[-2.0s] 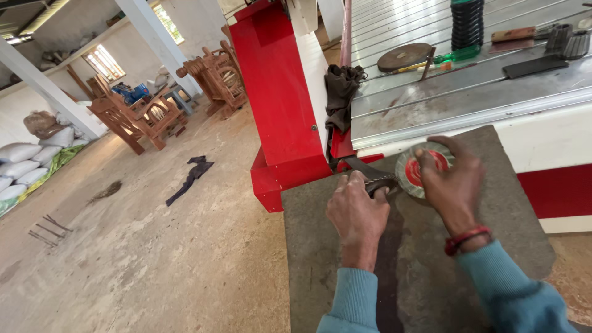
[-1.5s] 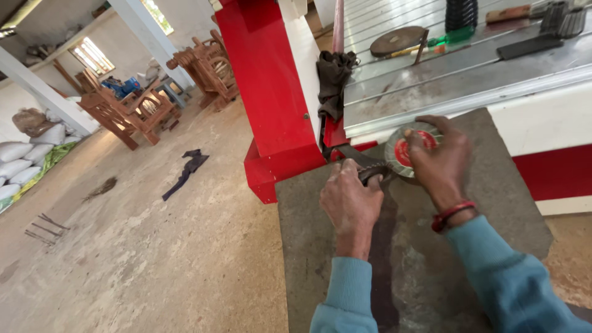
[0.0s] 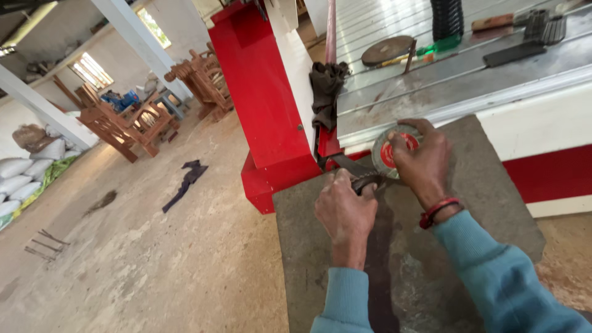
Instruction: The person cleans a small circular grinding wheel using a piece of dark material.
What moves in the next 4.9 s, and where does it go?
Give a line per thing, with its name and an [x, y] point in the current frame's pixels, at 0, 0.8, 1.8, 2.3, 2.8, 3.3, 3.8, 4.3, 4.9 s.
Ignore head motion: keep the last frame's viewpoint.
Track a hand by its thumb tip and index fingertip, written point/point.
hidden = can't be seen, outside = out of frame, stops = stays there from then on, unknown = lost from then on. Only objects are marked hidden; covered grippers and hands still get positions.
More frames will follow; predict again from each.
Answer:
small grey grinding wheel with red label: [400, 151] [402, 152] [400, 149] [410, 162] [404, 153] [400, 150] [409, 161] [396, 151] [487, 191]
right hand: [393, 135]/[403, 123] [395, 137]/[407, 124] [393, 133]/[403, 120] [402, 146]/[413, 132] [398, 136]/[408, 122] [395, 137]/[406, 123] [402, 143]/[412, 129] [390, 138]/[400, 125] [458, 165]/[444, 149]

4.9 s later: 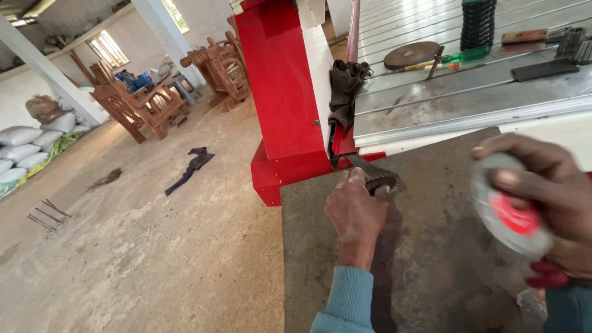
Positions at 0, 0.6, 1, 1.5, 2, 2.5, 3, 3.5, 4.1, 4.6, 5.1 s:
small grey grinding wheel with red label: [512, 207] hidden hidden hidden [442, 176] [435, 186] [434, 187] [436, 186] [445, 172] [431, 176] [424, 165]
left hand: [386, 189]/[368, 184] [381, 189]/[362, 185] [383, 191]/[356, 175] [382, 192]/[359, 184] [383, 191]/[365, 184] [386, 192]/[367, 185] [385, 190]/[368, 185] [385, 190]/[366, 185] [384, 191]/[367, 188] [384, 190]/[367, 185] [382, 187]/[363, 183]
right hand: [483, 178]/[469, 160] [472, 136]/[466, 118] [455, 110]/[451, 92] [487, 106]/[487, 88] [443, 160]/[450, 147] [433, 171]/[439, 159] [432, 171]/[439, 160] [435, 171]/[441, 159] [437, 156]/[447, 140] [421, 161]/[433, 146] [417, 152]/[430, 138]

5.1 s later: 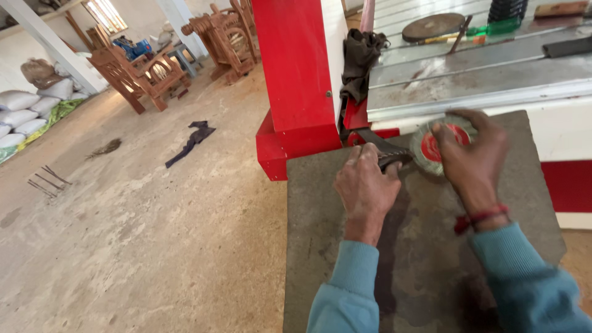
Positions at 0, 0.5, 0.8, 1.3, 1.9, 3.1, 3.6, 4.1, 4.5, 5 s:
small grey grinding wheel with red label: [443, 144] [445, 146] [444, 144] [438, 138] [441, 141] [440, 144] [430, 133] [442, 144] stops
right hand: [436, 131]/[451, 116] [438, 125]/[452, 113] [438, 123]/[453, 112] [435, 124]/[448, 111] [436, 129]/[450, 116] [432, 123]/[447, 110] [429, 115]/[442, 103] [434, 123]/[450, 109] stops

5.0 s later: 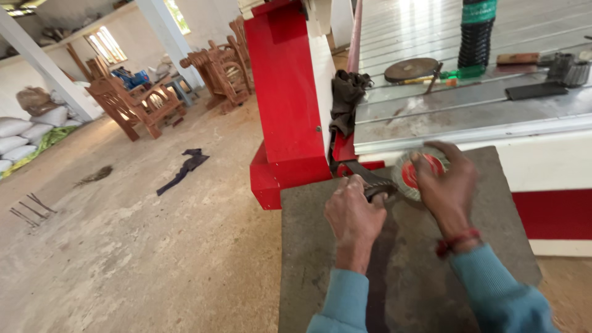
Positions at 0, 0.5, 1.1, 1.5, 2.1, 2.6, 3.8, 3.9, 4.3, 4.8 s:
small grey grinding wheel with red label: [422, 172] [416, 171] [420, 227] [411, 237] [441, 185] [427, 181] [417, 171] [427, 180] [421, 171] [422, 171]
right hand: [415, 154]/[428, 142] [413, 158]/[427, 146] [403, 208]/[402, 191] [396, 216]/[397, 204] [428, 170]/[441, 156] [416, 166]/[429, 153] [413, 157]/[427, 147] stops

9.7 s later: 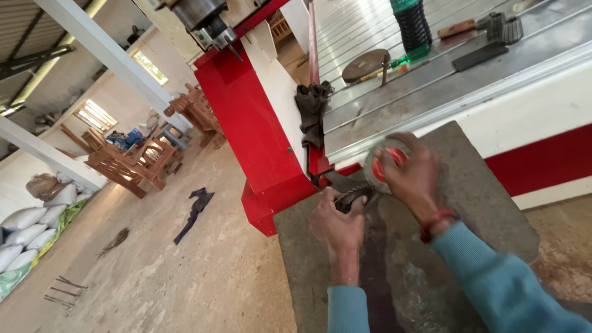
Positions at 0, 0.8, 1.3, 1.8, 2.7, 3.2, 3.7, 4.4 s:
small grey grinding wheel with red label: [388, 165] [387, 166] [397, 176] [384, 164] [398, 178] [387, 161] [395, 172] [395, 171]

